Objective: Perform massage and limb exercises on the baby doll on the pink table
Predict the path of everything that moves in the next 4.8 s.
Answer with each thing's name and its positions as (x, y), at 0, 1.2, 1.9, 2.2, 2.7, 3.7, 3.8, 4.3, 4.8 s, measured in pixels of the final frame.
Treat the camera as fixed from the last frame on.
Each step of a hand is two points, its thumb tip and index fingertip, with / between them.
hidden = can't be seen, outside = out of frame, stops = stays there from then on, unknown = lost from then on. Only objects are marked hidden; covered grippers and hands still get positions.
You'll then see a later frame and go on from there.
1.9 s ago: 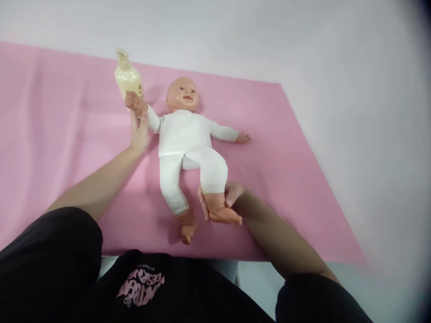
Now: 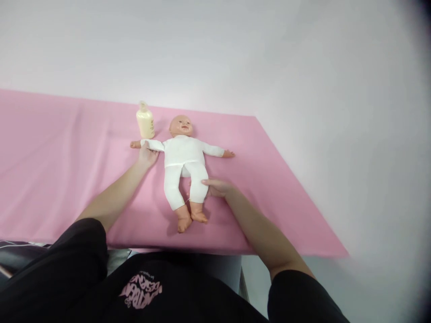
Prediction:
left hand: (147, 141)/(155, 139) (177, 204)/(192, 208) (167, 222)/(179, 224) (162, 182)/(167, 197) (171, 168)/(174, 179) (164, 168)/(169, 187) (165, 163)/(170, 181) (169, 174)/(175, 191) (169, 218)/(173, 221)
right hand: (200, 182)/(190, 187) (223, 148)/(216, 147) (224, 145)/(226, 141) (209, 149)/(214, 140) (195, 158)/(190, 152) (206, 150)/(212, 139) (197, 156)/(197, 147) (201, 154)/(204, 143) (233, 146)/(235, 142)

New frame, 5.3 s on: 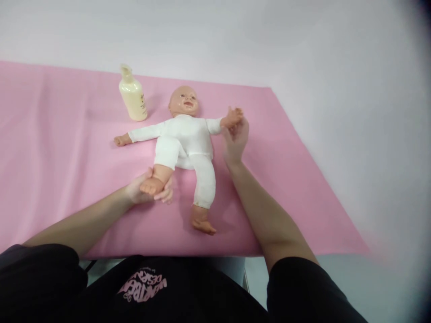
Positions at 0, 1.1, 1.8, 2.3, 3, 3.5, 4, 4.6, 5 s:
left hand: (155, 158)/(162, 183) (162, 234)/(180, 229) (159, 154)/(167, 175) (162, 198)/(173, 210) (154, 175)/(165, 196) (161, 153)/(170, 172) (164, 217)/(174, 217) (150, 156)/(158, 180) (159, 152)/(168, 170)
right hand: (223, 129)/(233, 113) (244, 127)/(245, 121) (200, 146)/(196, 136) (220, 131)/(228, 116) (233, 125)/(245, 112) (196, 148)/(189, 141) unknown

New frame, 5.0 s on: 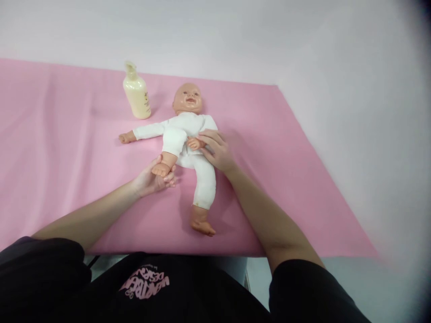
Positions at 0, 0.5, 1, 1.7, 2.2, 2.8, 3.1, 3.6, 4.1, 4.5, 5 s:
left hand: (162, 150)/(171, 168) (167, 216)/(174, 210) (149, 183)/(159, 194) (163, 176)/(173, 191) (163, 221)/(171, 213) (157, 146)/(166, 164) (162, 152)/(172, 168) (169, 214)/(176, 216) (156, 180)/(168, 197) (160, 149)/(171, 170) (163, 189)/(176, 198)
right hand: (200, 148)/(195, 138) (248, 124)/(250, 119) (236, 124)/(251, 109) (216, 134)/(222, 118) (244, 127)/(249, 121) (205, 144)/(202, 133) (201, 148)/(194, 142) (244, 123)/(253, 116) (239, 123)/(253, 110) (201, 148)/(194, 140) (224, 131)/(236, 112)

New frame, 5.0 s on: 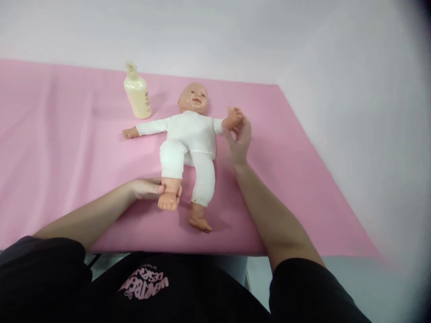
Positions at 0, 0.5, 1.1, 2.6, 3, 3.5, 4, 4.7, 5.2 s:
left hand: (164, 188)/(176, 197) (169, 208)/(176, 209) (160, 148)/(168, 165) (153, 147)/(163, 163) (161, 151)/(171, 167) (167, 203)/(179, 208) (156, 162)/(165, 183) (154, 147)/(169, 164) (165, 196)/(178, 207)
right hand: (224, 130)/(236, 112) (246, 126)/(255, 119) (201, 147)/(194, 138) (206, 140)/(209, 127) (200, 145)/(196, 137) (248, 123)/(253, 115) unknown

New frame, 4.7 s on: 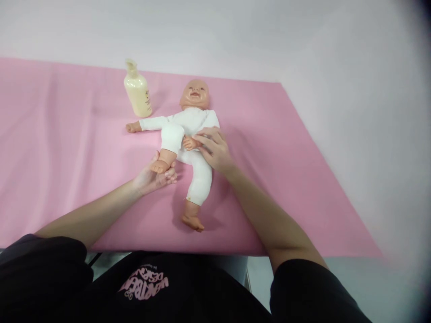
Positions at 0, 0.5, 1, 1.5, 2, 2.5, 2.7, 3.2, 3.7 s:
left hand: (155, 146)/(169, 163) (166, 196)/(179, 206) (170, 224)/(183, 211) (176, 212)/(179, 211) (173, 210)/(162, 212) (254, 94)/(247, 105) (262, 112)/(253, 114) (262, 114)/(254, 129) (258, 117)/(250, 131)
right hand: (199, 144)/(190, 139) (239, 119)/(248, 100) (250, 123)/(255, 114) (248, 124)/(253, 116) (245, 125)/(251, 115) (261, 119)/(250, 116) (260, 120)/(248, 116) (243, 123)/(247, 118) (256, 118)/(247, 116)

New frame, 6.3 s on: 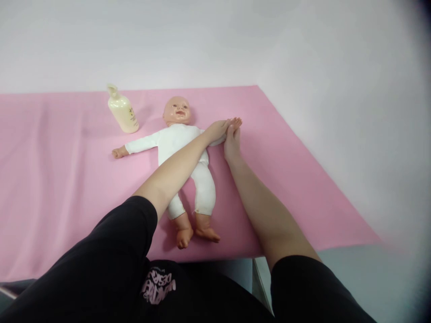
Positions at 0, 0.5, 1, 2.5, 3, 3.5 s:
left hand: (231, 121)/(236, 122) (237, 122)/(238, 130) (233, 119)/(232, 129) (231, 135)/(242, 122) (232, 140)/(239, 133) (234, 141)/(231, 142)
right hand: (233, 122)/(231, 116) (236, 123)/(227, 117) (232, 124)/(231, 116) (240, 125)/(238, 119) (240, 125)/(239, 118) (244, 125)/(238, 126)

